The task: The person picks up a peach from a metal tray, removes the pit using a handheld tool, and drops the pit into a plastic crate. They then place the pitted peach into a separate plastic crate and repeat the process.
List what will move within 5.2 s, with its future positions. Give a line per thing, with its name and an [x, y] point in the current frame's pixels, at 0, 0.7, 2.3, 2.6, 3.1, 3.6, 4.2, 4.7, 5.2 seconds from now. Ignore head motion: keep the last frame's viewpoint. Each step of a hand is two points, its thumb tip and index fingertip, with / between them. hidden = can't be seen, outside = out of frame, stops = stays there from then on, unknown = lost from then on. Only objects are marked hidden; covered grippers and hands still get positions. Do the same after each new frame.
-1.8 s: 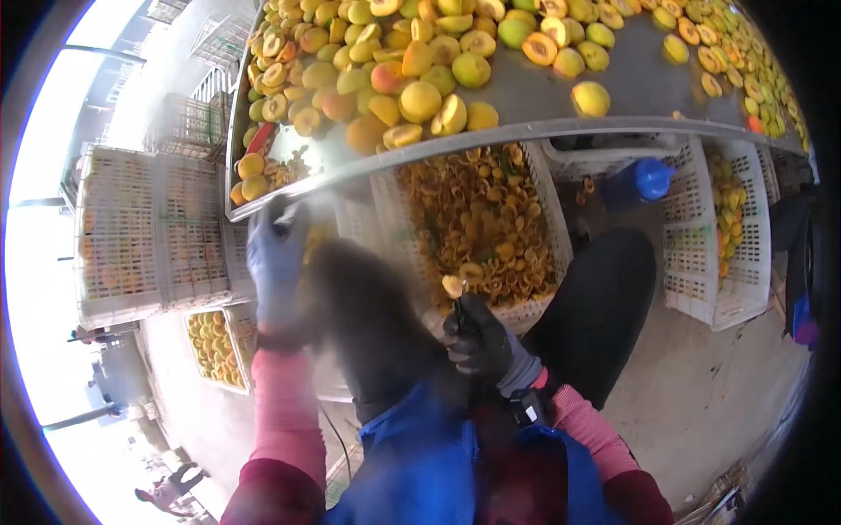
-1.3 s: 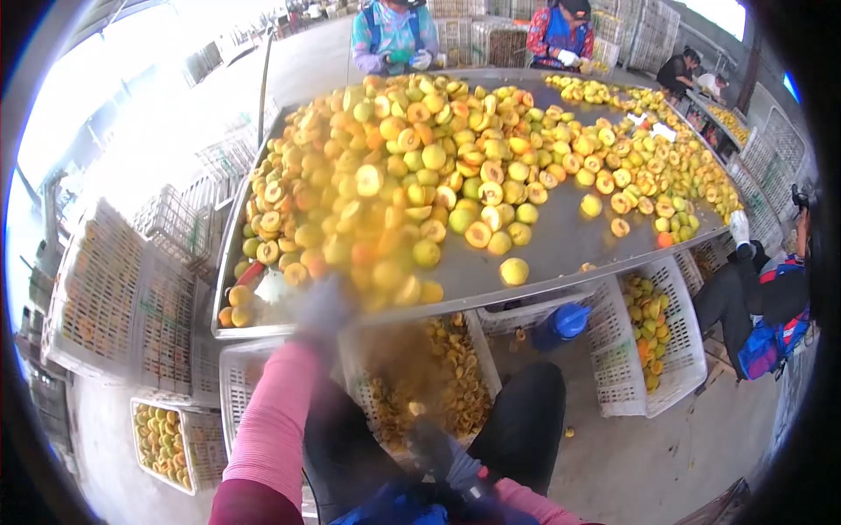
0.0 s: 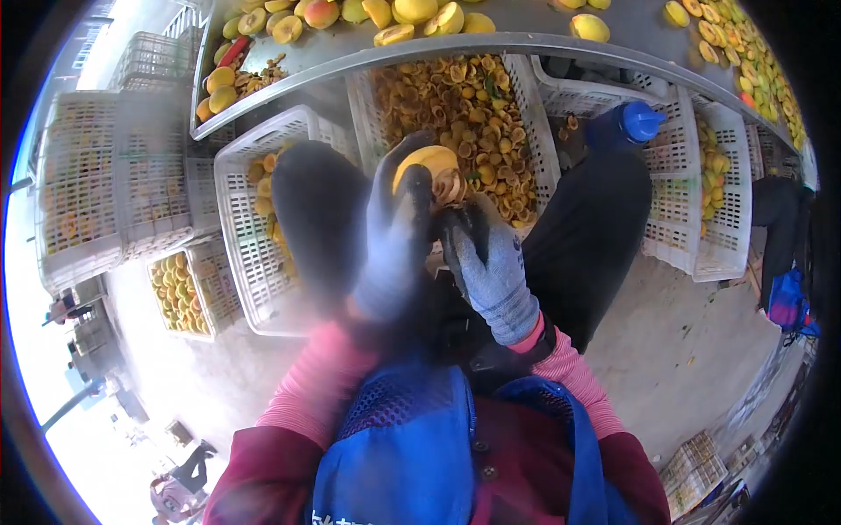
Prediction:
metal pitting tool with dark handle: [449, 210] [486, 206] [491, 211] [464, 195] [491, 164] [467, 167] [528, 165] [478, 200] [477, 215]
yellow peach half: [428, 177] [443, 185] [397, 192] hidden hidden hidden hidden hidden hidden
yellow peach half: [393, 35] [393, 35] [393, 35] [393, 35] [404, 13] [472, 141] [477, 182] [486, 172] [491, 181]
left hand: [420, 168]/[423, 144] [428, 165]/[443, 156] [373, 189]/[372, 168] [256, 133]/[236, 126] [421, 20]/[402, 14] [451, 113]/[463, 111] [465, 148]/[470, 139] [464, 155]/[471, 141] [472, 166]/[483, 154]
right hand: [453, 230]/[466, 206] [464, 237]/[472, 213] [491, 204]/[483, 236] [472, 199]/[458, 230] [486, 184]/[473, 201] [475, 193]/[476, 159] [499, 195]/[505, 169] [479, 235]/[488, 199] [475, 247]/[469, 223]

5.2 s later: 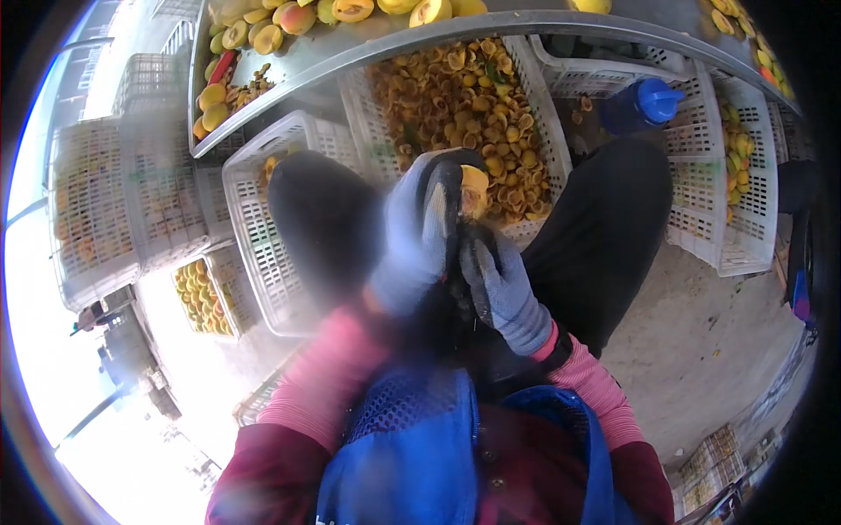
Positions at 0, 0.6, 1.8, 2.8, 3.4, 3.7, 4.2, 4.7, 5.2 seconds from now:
metal pitting tool with dark handle: [464, 226] [465, 215] [457, 178] [460, 227] [453, 228] [465, 194] [482, 176] [500, 158] [438, 194]
yellow peach half: [470, 192] [278, 190] hidden hidden hidden hidden hidden hidden hidden
yellow peach half: [352, 8] [352, 8] [455, 153] [461, 195] [456, 201] [239, 184] hidden hidden hidden
yellow peach half: [591, 4] [591, 4] [591, 4] [591, 4] [591, 4] [591, 4] [603, 1] [534, 62] [432, 167]
left hand: [445, 177]/[461, 159] [265, 183]/[279, 166] [427, 118]/[443, 113] [448, 171]/[460, 160] [436, 170]/[457, 177] [232, 168]/[237, 157] [605, 0]/outside outside [412, 135]/[424, 125]
right hand: [461, 263]/[457, 233] [478, 210]/[463, 250] [454, 205]/[459, 179] [454, 236]/[446, 225] [469, 215]/[461, 260] [472, 200]/[463, 232] [468, 175]/[457, 200] [507, 166]/[482, 188] [448, 211]/[441, 193]

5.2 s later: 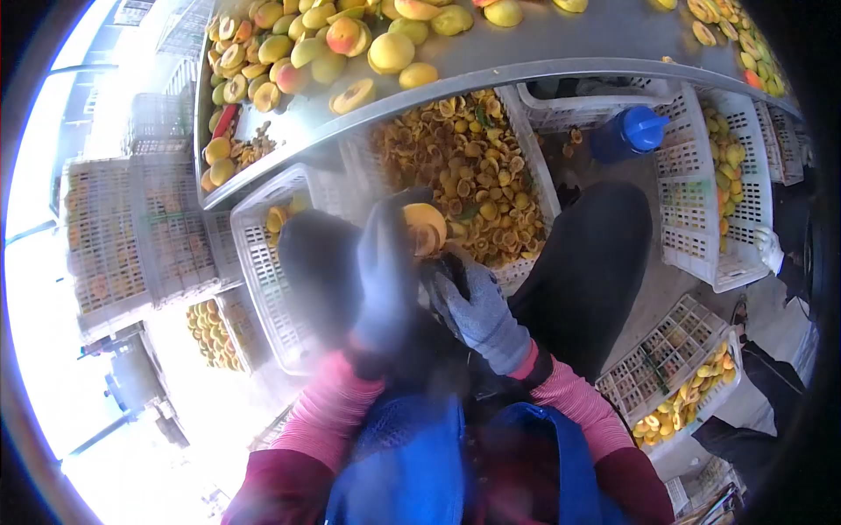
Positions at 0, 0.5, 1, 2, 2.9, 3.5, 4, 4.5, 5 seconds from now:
metal pitting tool with dark handle: [427, 259] [436, 258] [489, 216] [431, 274] [429, 303] [414, 311] [421, 283] [439, 233] [428, 237]
yellow peach half: [423, 230] [431, 242] [433, 255] [427, 251] [438, 263] [421, 273] [254, 252] hidden hidden
yellow peach half: [352, 96] [352, 96] [352, 96] [352, 96] [352, 96] [352, 96] [352, 96] [368, 77] [429, 213]
left hand: [400, 211]/[412, 197] [401, 235]/[418, 213] [414, 244]/[430, 223] [409, 251]/[411, 231] [429, 263]/[442, 253] [403, 264]/[422, 259] [254, 251]/[244, 239] [375, 88]/[356, 66] [393, 192]/[423, 187]
right hand: [436, 275]/[430, 256] [433, 297]/[433, 270] [451, 256]/[455, 231] [435, 296]/[444, 264] [446, 294]/[442, 324] [423, 296]/[426, 328] [433, 269]/[416, 309] [448, 238]/[429, 264] [432, 266]/[437, 232]

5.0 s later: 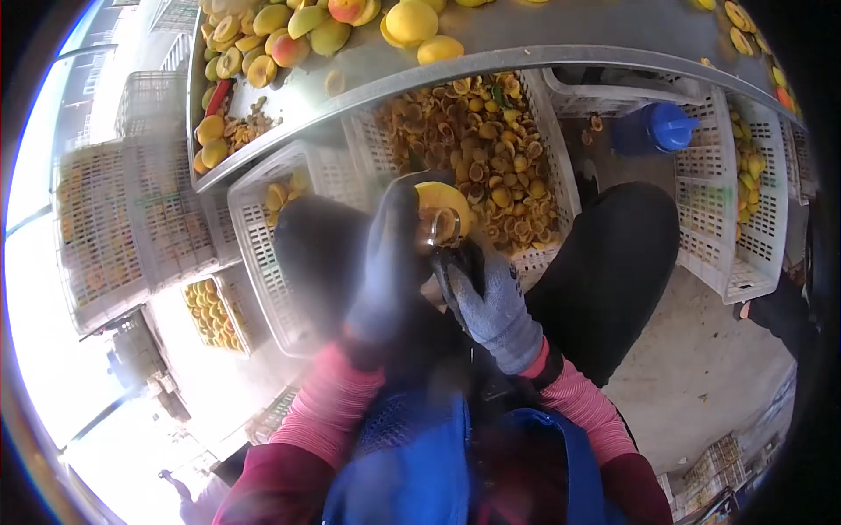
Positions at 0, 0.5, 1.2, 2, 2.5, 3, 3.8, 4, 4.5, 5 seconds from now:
metal pitting tool with dark handle: [442, 241] [444, 267] [438, 278] [439, 306] [442, 308] [469, 312] [459, 241] [473, 231] [476, 215] [436, 264]
yellow peach half: [443, 213] [448, 240] [429, 253] [446, 271] [448, 277] [384, 239] hidden hidden hidden hidden
yellow peach half: [411, 21] [411, 21] [411, 21] [411, 21] [411, 21] [411, 21] [421, 24] [406, 38] [406, 198] [437, 230]
left hand: [402, 190]/[438, 182] [429, 229]/[440, 215] [431, 244]/[437, 225] [447, 261]/[461, 244] [441, 270]/[445, 235] [399, 251]/[391, 205] [434, 33]/outside [421, 48]/[410, 8] [390, 190]/[420, 153] [438, 253]/[428, 210]
right hand: [444, 274]/[452, 237] [445, 293]/[441, 264] [435, 314]/[424, 303] [447, 306]/[436, 341] [453, 300]/[445, 343] [472, 298]/[467, 347] [468, 253]/[445, 278] [482, 242]/[457, 270] [465, 254]/[447, 263] [436, 294]/[434, 270]

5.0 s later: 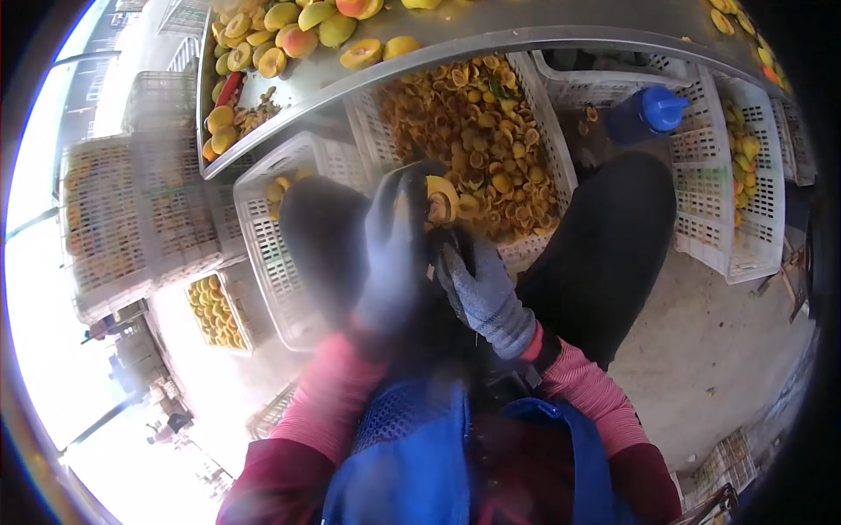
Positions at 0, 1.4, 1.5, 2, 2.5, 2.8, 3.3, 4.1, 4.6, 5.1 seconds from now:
metal pitting tool with dark handle: [439, 223] [445, 238] [447, 240] [448, 209] [450, 177] [460, 195] [456, 235] [448, 256] [449, 220] [480, 178]
yellow peach half: [439, 201] [424, 220] [364, 221] hidden hidden hidden hidden hidden hidden hidden
yellow peach half: [361, 54] [361, 54] [361, 54] [357, 50] [448, 148] [458, 168] [462, 205] [463, 227] hidden hidden
yellow peach half: [402, 47] [402, 47] [402, 47] [402, 47] [402, 47] [402, 47] [402, 47] [402, 47] [402, 47] [428, 26]
left hand: [440, 209]/[430, 166] [403, 209]/[412, 196] [357, 216]/[352, 197] [350, 52]/[326, 42] [445, 120]/[441, 108] [434, 144]/[447, 132] [449, 186]/[456, 172] [454, 210]/[473, 200] [269, 160]/[252, 158] [445, 33]/[419, 15]
right hand: [439, 250]/[437, 231] [458, 231]/[458, 277] [458, 230]/[448, 266] [457, 217]/[437, 243] [456, 206]/[445, 183] [459, 229]/[465, 191] [457, 252]/[455, 224] [461, 253]/[454, 295] [458, 225]/[446, 267] [482, 191]/[468, 226]

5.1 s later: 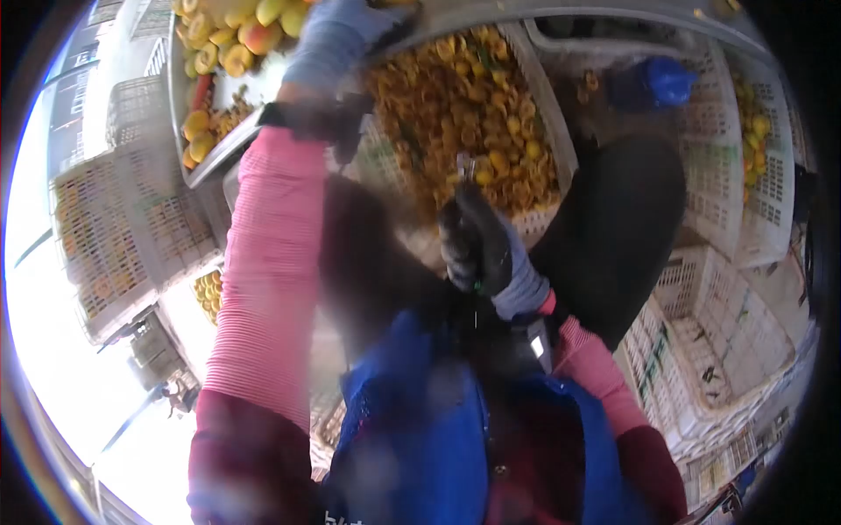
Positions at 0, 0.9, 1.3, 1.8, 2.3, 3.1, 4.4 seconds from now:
metal pitting tool with dark handle: [465, 177] [417, 263] [421, 267] [437, 228] [441, 213] [445, 195] [424, 241]
yellow peach half: [394, 5] [412, 241] [426, 243] hidden hidden hidden hidden
left hand: [416, 10]/outside [366, 226]/[411, 205] [398, 224]/[428, 221] [244, 236]/[230, 226] [739, 189]/[743, 133] outside [367, 222]/[389, 199]
right hand: [467, 193]/[454, 231] [414, 288]/[418, 250] [428, 281]/[416, 287] [451, 222]/[439, 263] [463, 238]/[459, 253] [446, 216]/[432, 210] [432, 267]/[442, 234]

